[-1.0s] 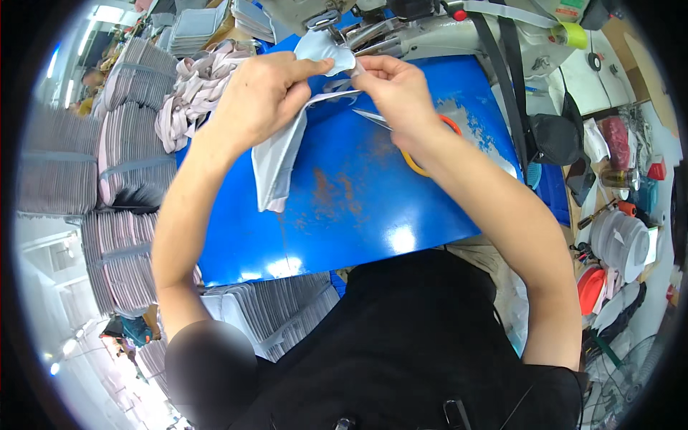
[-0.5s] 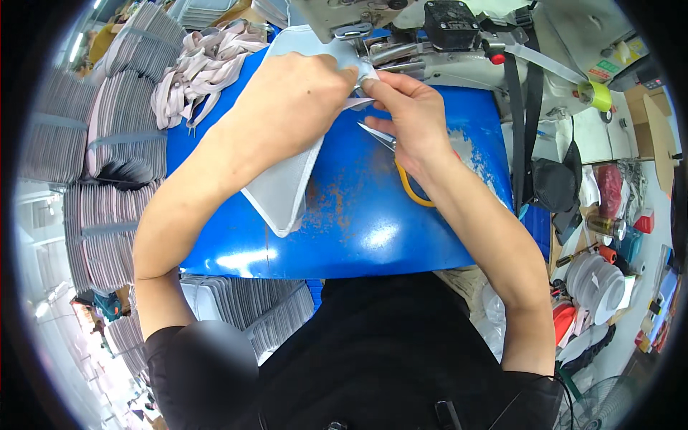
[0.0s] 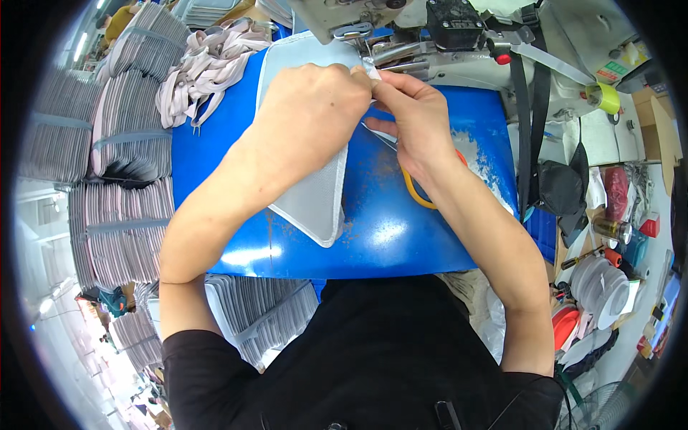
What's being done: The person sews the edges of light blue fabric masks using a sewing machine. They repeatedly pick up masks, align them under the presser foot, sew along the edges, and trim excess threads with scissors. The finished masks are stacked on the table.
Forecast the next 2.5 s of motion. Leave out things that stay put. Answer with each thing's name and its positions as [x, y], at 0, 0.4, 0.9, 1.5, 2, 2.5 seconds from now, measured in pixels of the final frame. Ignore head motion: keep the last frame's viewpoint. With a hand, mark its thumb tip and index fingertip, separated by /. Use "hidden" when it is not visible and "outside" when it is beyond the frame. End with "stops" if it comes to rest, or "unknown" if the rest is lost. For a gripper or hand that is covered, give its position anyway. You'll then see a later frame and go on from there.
light blue-gray fabric panel: [312, 148] [357, 166] [358, 171] [337, 142] [319, 144] [308, 138]
left hand: [348, 99]/[357, 72] [368, 99]/[369, 77] [363, 130]/[380, 97] [283, 151]/[266, 122] [250, 146]/[239, 114] [242, 134]/[229, 101]
right hand: [370, 81]/[367, 77] [378, 97]/[373, 91] [389, 119]/[370, 106] [408, 71]/[385, 81] [466, 61]/[441, 74] [389, 137]/[373, 120]

